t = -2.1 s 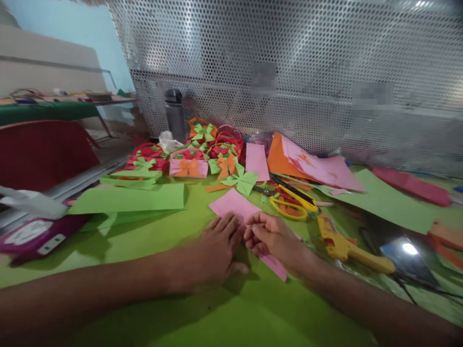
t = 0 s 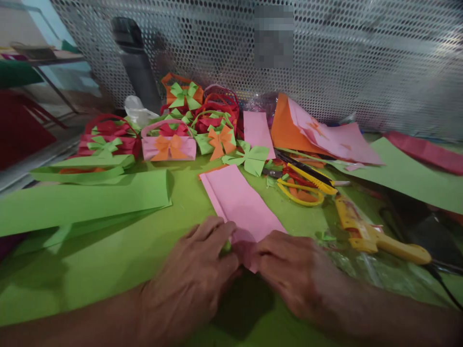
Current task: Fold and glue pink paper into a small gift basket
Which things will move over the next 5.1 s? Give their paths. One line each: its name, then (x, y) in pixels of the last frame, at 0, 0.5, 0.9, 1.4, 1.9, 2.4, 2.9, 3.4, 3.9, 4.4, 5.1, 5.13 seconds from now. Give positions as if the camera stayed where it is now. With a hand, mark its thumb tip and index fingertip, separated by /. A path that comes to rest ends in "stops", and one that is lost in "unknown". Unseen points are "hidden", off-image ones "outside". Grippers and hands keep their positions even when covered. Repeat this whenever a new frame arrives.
left hand: (236, 263)/(243, 262) (243, 269)/(246, 265) (246, 265)/(247, 260) (255, 303)/(253, 260) (243, 296)/(245, 269) (240, 290)/(247, 265) (253, 311)/(251, 259) (253, 314)/(255, 256) (250, 312)/(256, 255) (262, 323)/(256, 257) (254, 308)/(237, 271) (253, 307)/(236, 271)

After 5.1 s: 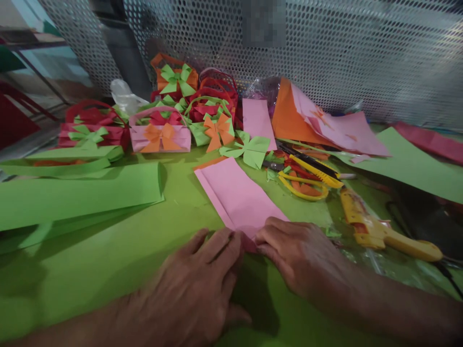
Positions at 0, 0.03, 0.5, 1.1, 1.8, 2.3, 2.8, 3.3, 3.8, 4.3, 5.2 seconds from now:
pink folded paper sheet: (239, 203) (239, 203) (240, 202) (224, 204) (223, 204) (224, 205) (225, 205) (235, 201) (239, 201) (235, 201) (225, 212)
left hand: (254, 311)/(236, 269) (253, 310)/(235, 270) (259, 324)/(254, 256) (266, 337)/(258, 251) (260, 320)/(260, 251) (256, 310)/(258, 254) (257, 313)/(259, 253) (251, 304)/(262, 248) (254, 305)/(251, 255) (254, 307)/(244, 252) (242, 239)/(240, 236)
right hand: (264, 242)/(263, 253) (264, 242)/(262, 253) (263, 244)/(266, 252) (282, 240)/(281, 243) (270, 249)/(281, 255) (282, 245)/(300, 252) (293, 242)/(309, 251) (280, 231)/(283, 239) (274, 225)/(286, 231) (260, 228)/(270, 236) (269, 251)/(265, 245)

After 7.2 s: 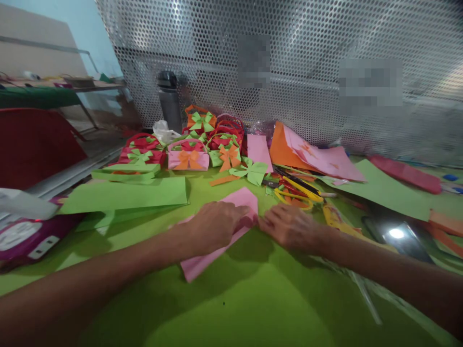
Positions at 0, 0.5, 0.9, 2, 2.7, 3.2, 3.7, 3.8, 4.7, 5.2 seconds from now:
pink folded paper sheet: (221, 228) (222, 233) (226, 226) (234, 217) (235, 214) stops
left hand: (246, 221)/(248, 220) (234, 211)/(243, 211) (236, 211)/(244, 209) (249, 270)/(249, 263) (239, 246)/(240, 260) (237, 242)/(235, 253) (233, 243)/(235, 254) stops
right hand: (267, 224)/(263, 223) (249, 246)/(246, 239) (255, 238)/(249, 234) (254, 251)/(259, 265) (255, 247)/(256, 254) (255, 240)/(253, 250) (260, 244)/(253, 253) (262, 250)/(254, 257) (264, 261)/(252, 259) (263, 263)/(250, 258)

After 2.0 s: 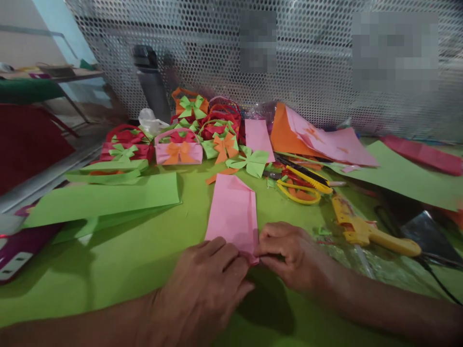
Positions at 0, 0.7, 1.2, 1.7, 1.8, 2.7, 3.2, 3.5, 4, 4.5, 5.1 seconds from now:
left hand: (250, 279)/(250, 271) (238, 252)/(239, 269) (236, 247)/(234, 262) (231, 248)/(234, 262) (231, 246)/(235, 260) (230, 247)/(232, 261) (229, 248)/(233, 260) (230, 245)/(232, 257) (233, 243)/(235, 259) (261, 317)/(247, 263) (255, 308)/(247, 274)
right hand: (256, 256)/(261, 270) (257, 250)/(258, 258) (256, 242)/(255, 253) (262, 248)/(255, 257) (264, 256)/(256, 262) (268, 267)/(253, 264) (267, 269)/(252, 262) (268, 269)/(251, 262) (277, 280)/(258, 273) (272, 276)/(255, 272) (274, 278)/(258, 269)

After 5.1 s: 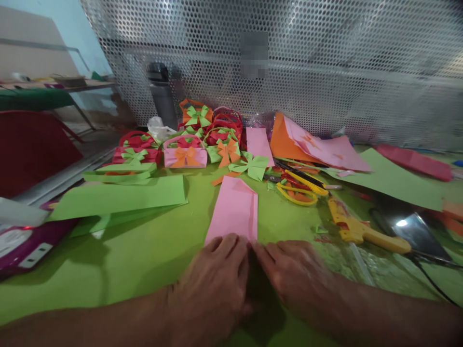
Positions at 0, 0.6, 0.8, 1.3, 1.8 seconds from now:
left hand: (257, 299)/(250, 269) (265, 323)/(251, 269) (265, 317)/(248, 264) (268, 319)/(246, 262) (264, 321)/(248, 271)
right hand: (275, 273)/(260, 265) (273, 267)/(264, 265) (275, 270)/(268, 272) (260, 237)/(266, 246) (263, 256)/(255, 255)

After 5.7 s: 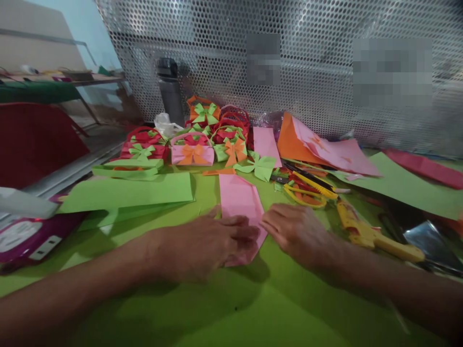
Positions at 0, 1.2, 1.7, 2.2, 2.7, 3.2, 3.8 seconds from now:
left hand: (230, 252)/(258, 257) (225, 255)/(259, 248) (221, 259)/(259, 243) (225, 255)/(259, 250) (245, 255)/(256, 255) (250, 248)/(253, 250) (248, 243)/(243, 252)
right hand: (267, 220)/(271, 230) (271, 259)/(264, 264) (276, 228)/(275, 239) (276, 241)/(270, 250) (261, 241)/(263, 248) (265, 243)/(265, 245) (256, 242)/(260, 252)

